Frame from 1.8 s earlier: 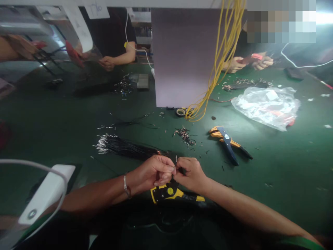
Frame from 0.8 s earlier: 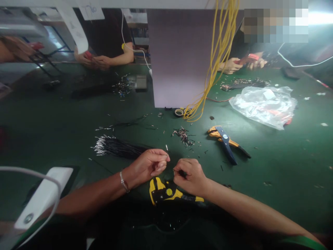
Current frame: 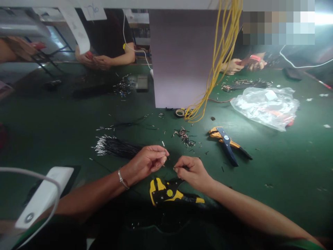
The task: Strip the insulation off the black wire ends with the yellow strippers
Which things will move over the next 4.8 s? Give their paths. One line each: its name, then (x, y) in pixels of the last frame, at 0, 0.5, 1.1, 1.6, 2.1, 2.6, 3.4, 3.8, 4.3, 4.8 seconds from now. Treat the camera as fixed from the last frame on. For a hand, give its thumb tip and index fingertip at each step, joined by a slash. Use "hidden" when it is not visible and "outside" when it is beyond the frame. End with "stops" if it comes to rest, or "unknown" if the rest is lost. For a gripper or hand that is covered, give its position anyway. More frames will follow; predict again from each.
black wire with silver terminal: (170, 159) (173, 165) (172, 162) (171, 162) (171, 160) (171, 159) (174, 170) (176, 181) stops
left hand: (166, 156)/(168, 156) (172, 166)/(172, 168) (170, 163)/(170, 165) (168, 161)/(169, 162) (167, 157)/(168, 158) (166, 157)/(168, 158) (175, 175)/(174, 177) (177, 187)/(175, 188) stops
right hand: (178, 169)/(177, 174) (179, 167)/(178, 172) (180, 170)/(179, 175) (179, 170)/(178, 172) (179, 167)/(180, 170) (176, 166)/(178, 169) (179, 171)/(178, 175) (180, 175)/(180, 181) (181, 174)/(180, 180) (181, 173)/(181, 178)

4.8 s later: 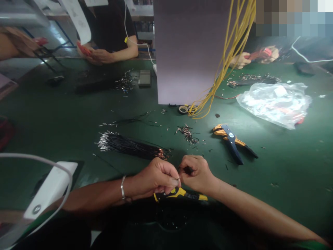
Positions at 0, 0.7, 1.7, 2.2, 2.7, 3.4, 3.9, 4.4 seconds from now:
black wire with silver terminal: (180, 178) (174, 163) (173, 153) (171, 153) (172, 156) (174, 149) (176, 149) (173, 153)
left hand: (180, 185)/(180, 186) (173, 166)/(173, 169) (168, 142)/(170, 144) (165, 142)/(165, 145) (166, 143)/(166, 147) (165, 144)/(164, 144) (163, 143)/(162, 142) (166, 149)/(165, 148)
right hand: (184, 170)/(184, 176) (176, 162)/(176, 166) (176, 162)/(180, 168) (177, 161)/(182, 168) (178, 164)/(186, 170) (182, 152)/(191, 162) (184, 150)/(186, 158) (180, 154)/(182, 161)

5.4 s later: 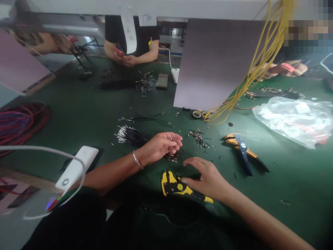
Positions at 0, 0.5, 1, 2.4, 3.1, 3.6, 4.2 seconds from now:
yellow and black wire strippers: (183, 188) (187, 186) (204, 162) (193, 159) (195, 158) (196, 159) (197, 161)
black wire with silver terminal: (181, 148) (174, 137) (173, 135) (174, 135) (175, 137) (176, 139) (176, 140)
left hand: (178, 145)/(182, 141) (168, 133)/(173, 126) (165, 129)/(169, 121) (165, 130)/(167, 123) (168, 135)/(171, 128) stops
right hand: (183, 178)/(183, 166) (195, 192)/(189, 178) (211, 179)/(194, 164) (185, 172)/(179, 155) (186, 164)/(184, 161) (186, 165)/(186, 163) (186, 167)/(188, 168)

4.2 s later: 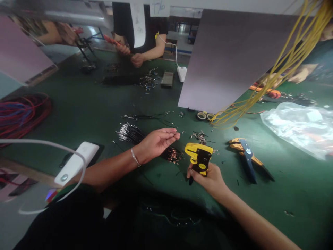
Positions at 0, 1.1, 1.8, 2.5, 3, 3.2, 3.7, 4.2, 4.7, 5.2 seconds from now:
yellow and black wire strippers: (201, 165) (196, 168) (197, 168) (195, 164) (194, 162) (194, 164) (194, 168) (196, 164) stops
black wire with silver terminal: (180, 142) (181, 138) (180, 137) (179, 141) (176, 141) (176, 141) (173, 141) (177, 142) stops
left hand: (172, 136)/(176, 131) (179, 134)/(183, 134) (179, 133)/(183, 133) (180, 142)/(183, 141) (175, 142)/(178, 140) stops

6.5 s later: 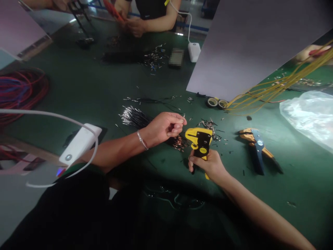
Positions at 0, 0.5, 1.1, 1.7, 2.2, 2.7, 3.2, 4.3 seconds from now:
yellow and black wire strippers: (202, 152) (199, 151) (217, 143) (202, 151) (197, 157) (201, 158) (200, 155) (194, 162)
black wire with silver terminal: (184, 127) (179, 126) (174, 117) (177, 121) (182, 128) (182, 131) (182, 130) (178, 119)
left hand: (178, 126)/(182, 123) (178, 125)/(181, 122) (175, 121)/(178, 118) (175, 121)/(179, 118) (179, 128)/(183, 125) (179, 129)/(184, 126) (180, 130)/(184, 126) (180, 118)/(181, 118)
right hand: (187, 157)/(190, 160) (187, 158)/(190, 160) (197, 150)/(200, 151) (191, 158)/(189, 154) (186, 164)/(185, 161) (184, 163)/(187, 164) (185, 160)/(189, 162) (188, 167)/(186, 173)

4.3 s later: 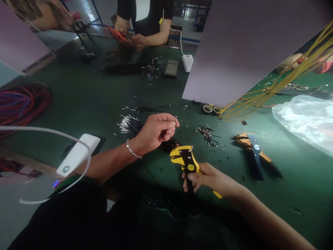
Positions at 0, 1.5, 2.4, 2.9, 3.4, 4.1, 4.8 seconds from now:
yellow and black wire strippers: (193, 170) (189, 171) (189, 171) (186, 172) (200, 159) (211, 147) (202, 147)
black wire with silver terminal: (175, 128) (187, 147) (190, 151) (181, 136) (173, 119) (193, 144) (192, 148)
left hand: (177, 127)/(178, 126) (189, 144)/(191, 147) (191, 146)/(192, 149) (183, 131)/(183, 133) (175, 116)/(176, 117) (193, 144)/(194, 145) (194, 149)/(194, 149)
right hand: (187, 176)/(186, 182) (211, 146)/(210, 139) (196, 160)/(195, 165) (189, 179)/(188, 171) (201, 165)/(189, 163) (206, 150)/(203, 143) (196, 161)/(191, 153)

